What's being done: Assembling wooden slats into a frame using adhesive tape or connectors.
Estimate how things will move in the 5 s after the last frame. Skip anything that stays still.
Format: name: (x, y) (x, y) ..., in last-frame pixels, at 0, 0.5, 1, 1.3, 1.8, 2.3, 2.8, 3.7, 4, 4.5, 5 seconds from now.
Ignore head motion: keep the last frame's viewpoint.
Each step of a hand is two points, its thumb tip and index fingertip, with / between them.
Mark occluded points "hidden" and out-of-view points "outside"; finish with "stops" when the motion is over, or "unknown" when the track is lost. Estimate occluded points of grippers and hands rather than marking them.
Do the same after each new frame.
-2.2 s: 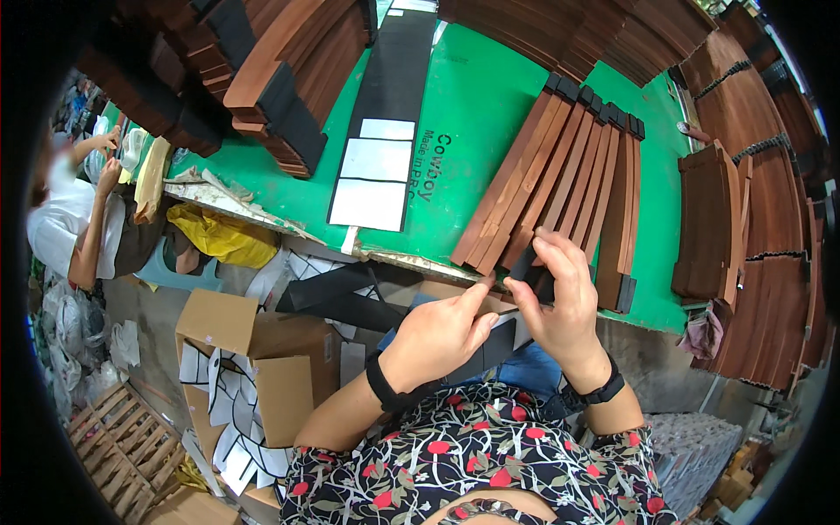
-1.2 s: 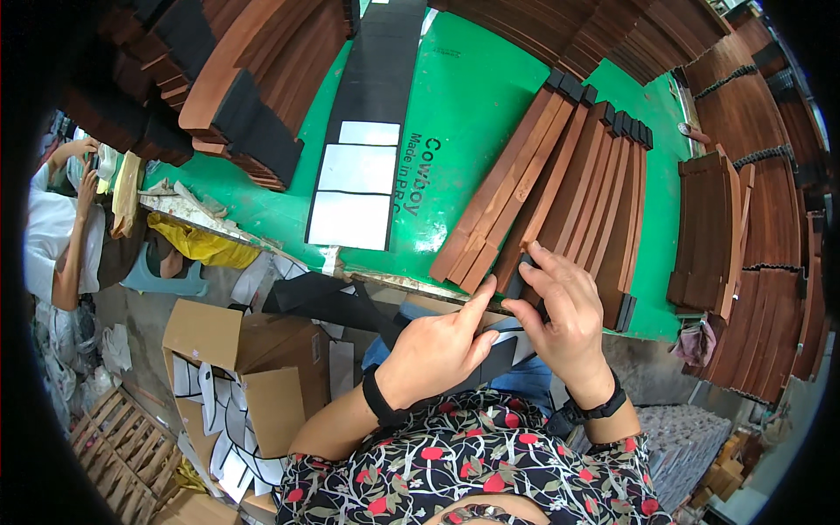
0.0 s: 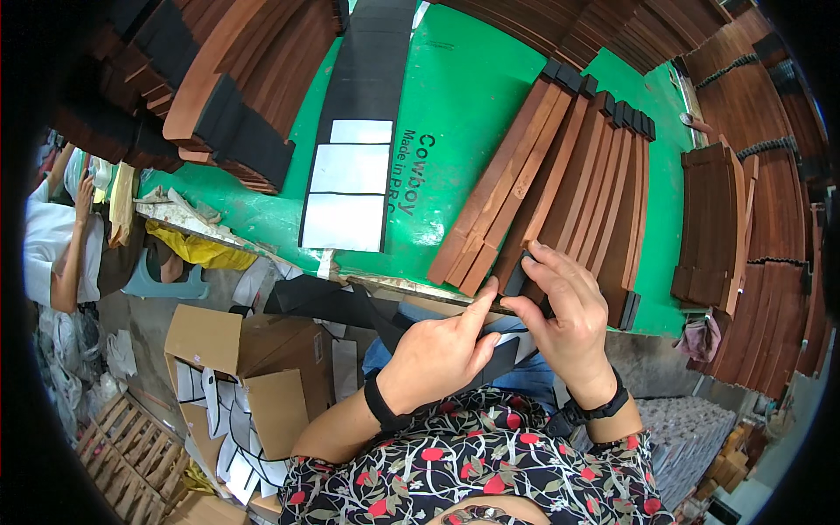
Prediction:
black adhesive patch: hidden hidden hidden hidden hidden hidden hidden (424, 358) (451, 357) (449, 349) (471, 349)
white backing sheet with black patches: (500, 356) (500, 355) (498, 355) (498, 355) (497, 356) (493, 360) (463, 363) (425, 405) (428, 387) (436, 396) (444, 392)
left hand: (492, 338)/(490, 277) (490, 338)/(486, 276) (495, 337)/(487, 277) (489, 336)/(485, 272) (493, 340)/(488, 273) (489, 340)/(491, 272) (445, 339)/(450, 305) (419, 367)/(422, 337) (399, 362)/(409, 341) (420, 373)/(435, 351) (438, 362)/(446, 341)
right hand: (511, 303)/(530, 264) (509, 304)/(527, 262) (511, 300)/(526, 261) (511, 301)/(524, 261) (508, 307)/(523, 252) (499, 312)/(521, 244) (501, 313)/(507, 269) (437, 380)/(440, 359) (466, 357)/(476, 350) (463, 367)/(478, 360) (469, 368)/(480, 341)

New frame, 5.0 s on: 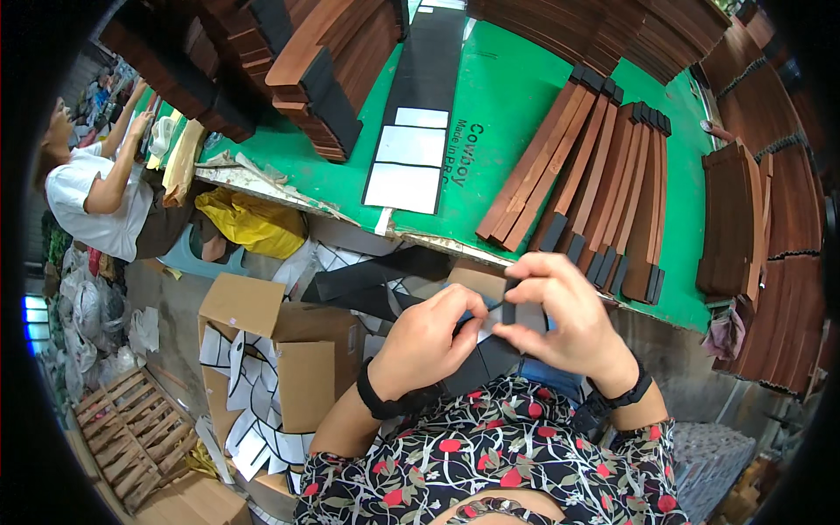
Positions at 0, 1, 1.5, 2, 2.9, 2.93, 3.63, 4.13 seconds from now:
black adhesive patch: (509, 303) (536, 240) (533, 239) stops
white backing sheet with black patches: (479, 354) (517, 328) (519, 327) (518, 327) (520, 330) (520, 330) (520, 332) (508, 332)
left hand: (476, 326)/(485, 303) (507, 316)/(510, 257) (508, 319)/(510, 259) (509, 318)/(512, 257) (509, 320)/(512, 256) (509, 319)/(512, 256) (507, 318)/(513, 251) (491, 311)/(500, 261)
right hand: (506, 327)/(519, 292) (527, 269)/(548, 234) (525, 269)/(547, 232) (525, 268)/(545, 231) (522, 270)/(543, 228) (521, 272)/(542, 228) (526, 275)/(545, 214) (524, 270)/(533, 223)

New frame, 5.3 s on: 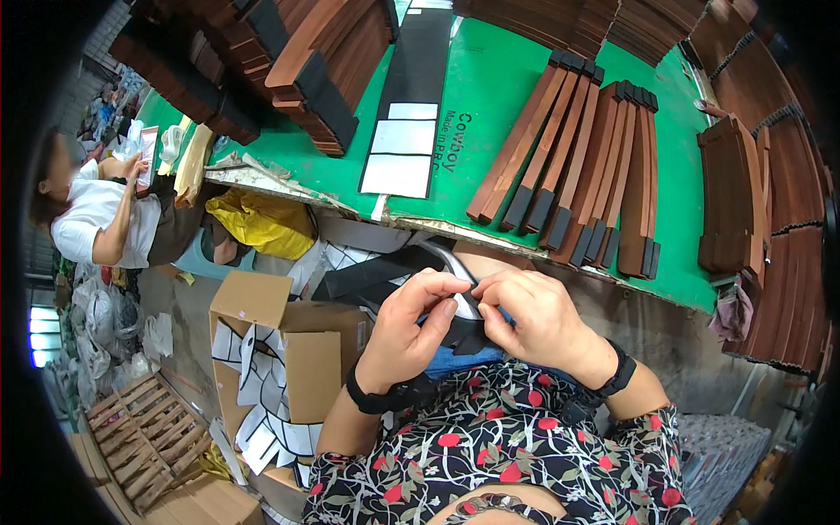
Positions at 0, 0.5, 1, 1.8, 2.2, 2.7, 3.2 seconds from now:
black adhesive patch: (470, 295) (481, 273) (478, 284) (493, 259) (490, 272) (516, 219) (512, 211)
white backing sheet with black patches: (462, 327) (473, 336) (476, 339) (480, 314) (480, 316) (482, 293) (491, 289)
left hand: (448, 303)/(460, 283) (461, 308)/(469, 280) (477, 305)/(476, 279) (475, 282)/(484, 244) (473, 282)/(482, 258) (468, 256)/(466, 247) (483, 248)/(475, 230)
right hand: (483, 309)/(491, 301) (500, 293)/(511, 285) (476, 317)/(488, 283) (473, 298)/(500, 254) (482, 309)/(497, 267) (497, 257)/(527, 209) (502, 242)/(520, 198)

